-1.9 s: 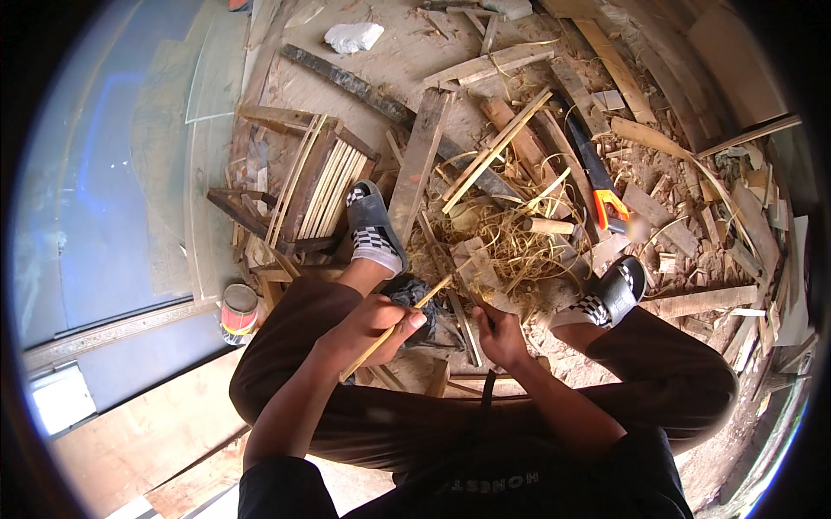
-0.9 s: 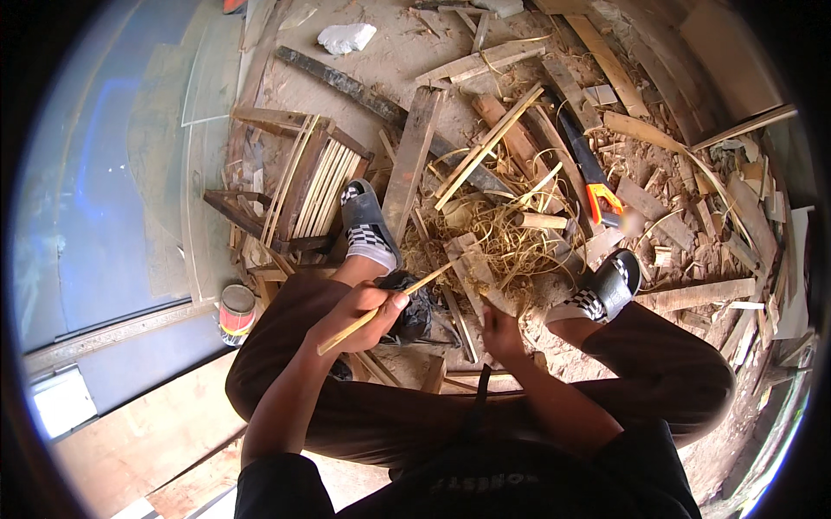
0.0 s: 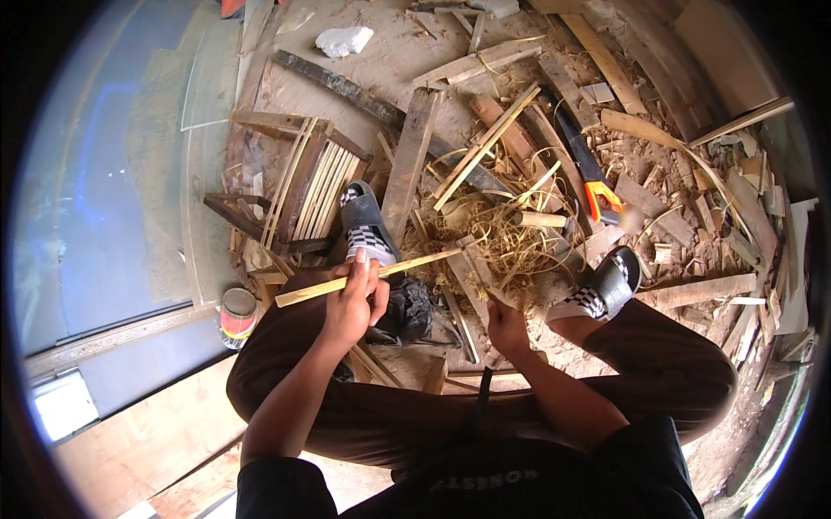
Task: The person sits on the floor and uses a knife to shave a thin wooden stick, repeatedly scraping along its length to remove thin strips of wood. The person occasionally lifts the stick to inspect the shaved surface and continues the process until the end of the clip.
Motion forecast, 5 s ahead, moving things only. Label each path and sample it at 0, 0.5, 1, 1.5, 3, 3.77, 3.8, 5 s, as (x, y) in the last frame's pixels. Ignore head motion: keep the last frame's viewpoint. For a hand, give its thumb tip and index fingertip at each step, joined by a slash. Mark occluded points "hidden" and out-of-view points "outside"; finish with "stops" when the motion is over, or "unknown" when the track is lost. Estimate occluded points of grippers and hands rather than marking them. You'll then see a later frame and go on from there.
thin pale wooden stick: (373, 274) (370, 306) (394, 299) (392, 303) (388, 280) (376, 274) (376, 270) (422, 239)
long-bladed knife: (484, 280) (448, 271) (416, 278) (462, 278) (467, 285) (472, 290) (475, 290) (500, 255)
left hand: (361, 250)/(368, 292) (367, 272)/(377, 315) (380, 274)/(389, 317) (396, 273)/(399, 316) (387, 264)/(393, 290) (359, 250)/(372, 290) (354, 244)/(368, 285) (335, 237)/(368, 246)
right hand: (491, 303)/(489, 296) (465, 300)/(463, 290) (445, 311)/(440, 296) (469, 297)/(466, 291) (477, 310)/(476, 296) (488, 317)/(487, 302) (490, 316)/(490, 302) (574, 225)/(565, 208)

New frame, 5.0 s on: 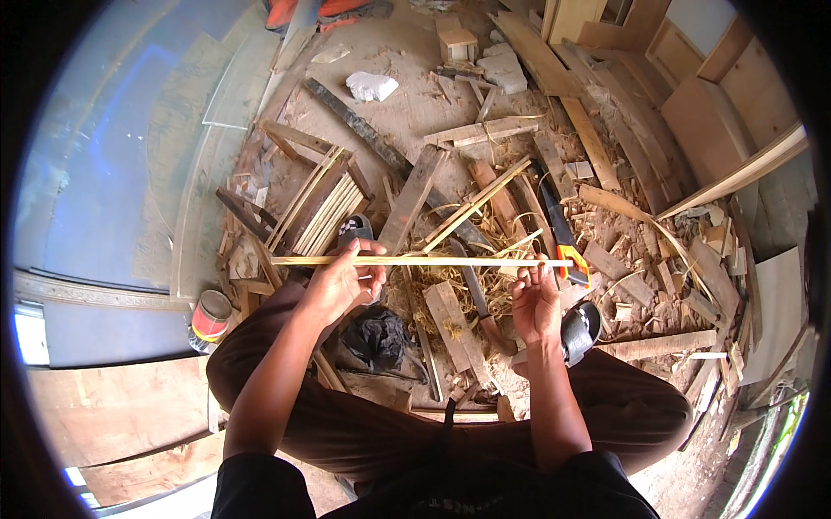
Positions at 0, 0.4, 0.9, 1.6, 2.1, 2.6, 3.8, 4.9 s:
thin pale wooden stick: (422, 261) (438, 254) (399, 203) (205, 120) (235, 156) (307, 170) (313, 181) (317, 180)
left hand: (355, 242)/(378, 257) (364, 246)/(373, 240) (249, 179)/(260, 169) (161, 229)/(178, 220) (189, 242)/(199, 229) (265, 233)/(269, 235) (274, 252)/(273, 248) (271, 246)/(272, 249)
right hand: (545, 268)/(539, 255) (543, 267)/(538, 255) (559, 229)/(551, 209) outside (289, 75)/(292, 78) (339, 124)/(343, 125) (345, 136)/(349, 136) (352, 134)/(355, 136)

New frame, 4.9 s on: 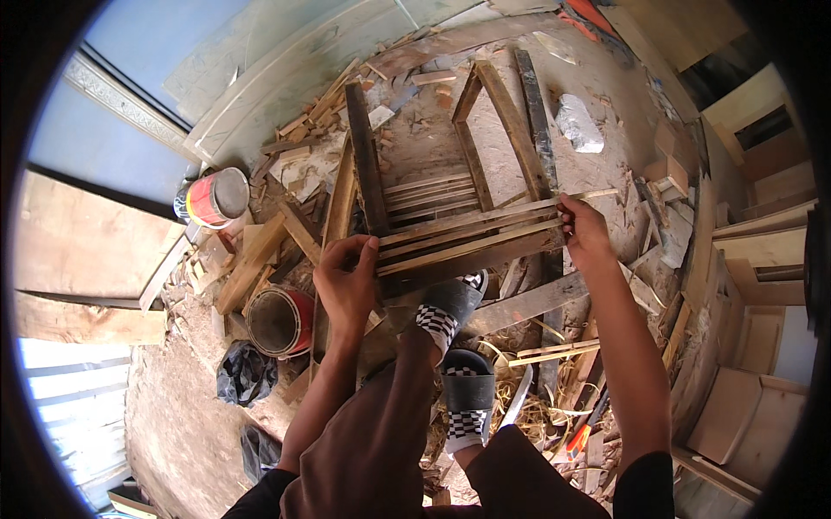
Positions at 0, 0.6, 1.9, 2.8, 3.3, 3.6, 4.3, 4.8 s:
right hand: (562, 193)/(561, 199) (559, 190)/(554, 194) (556, 194)/(556, 201) (562, 188)/(583, 183) (556, 191)/(554, 189) stops

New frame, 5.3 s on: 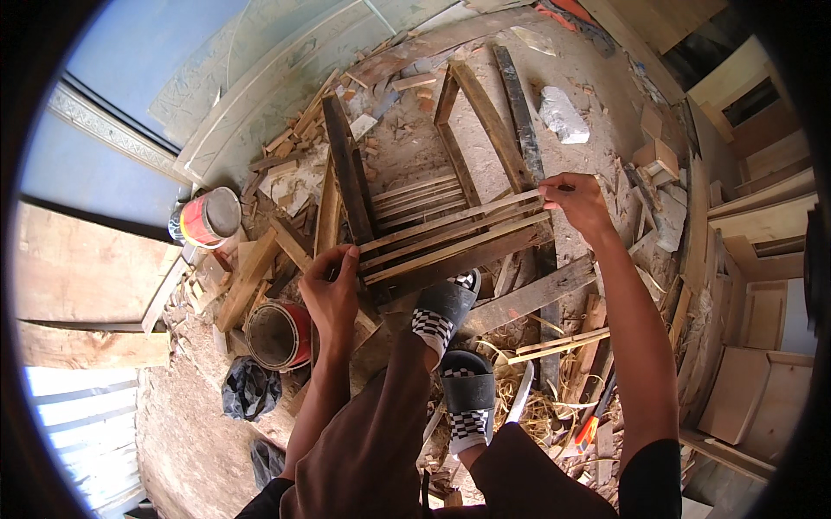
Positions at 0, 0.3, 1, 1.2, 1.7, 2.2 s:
thin pale wooden stick: (479, 209) (479, 208) (492, 200) (501, 212) outside hidden
left hand: (353, 248)/(351, 250) (353, 249)/(352, 252) (353, 215)/(338, 194) (551, 228)/(533, 185) unknown
right hand: (542, 188)/(540, 186) (542, 188)/(540, 186) (573, 199)/(573, 197) (591, 212)/(594, 205) unknown

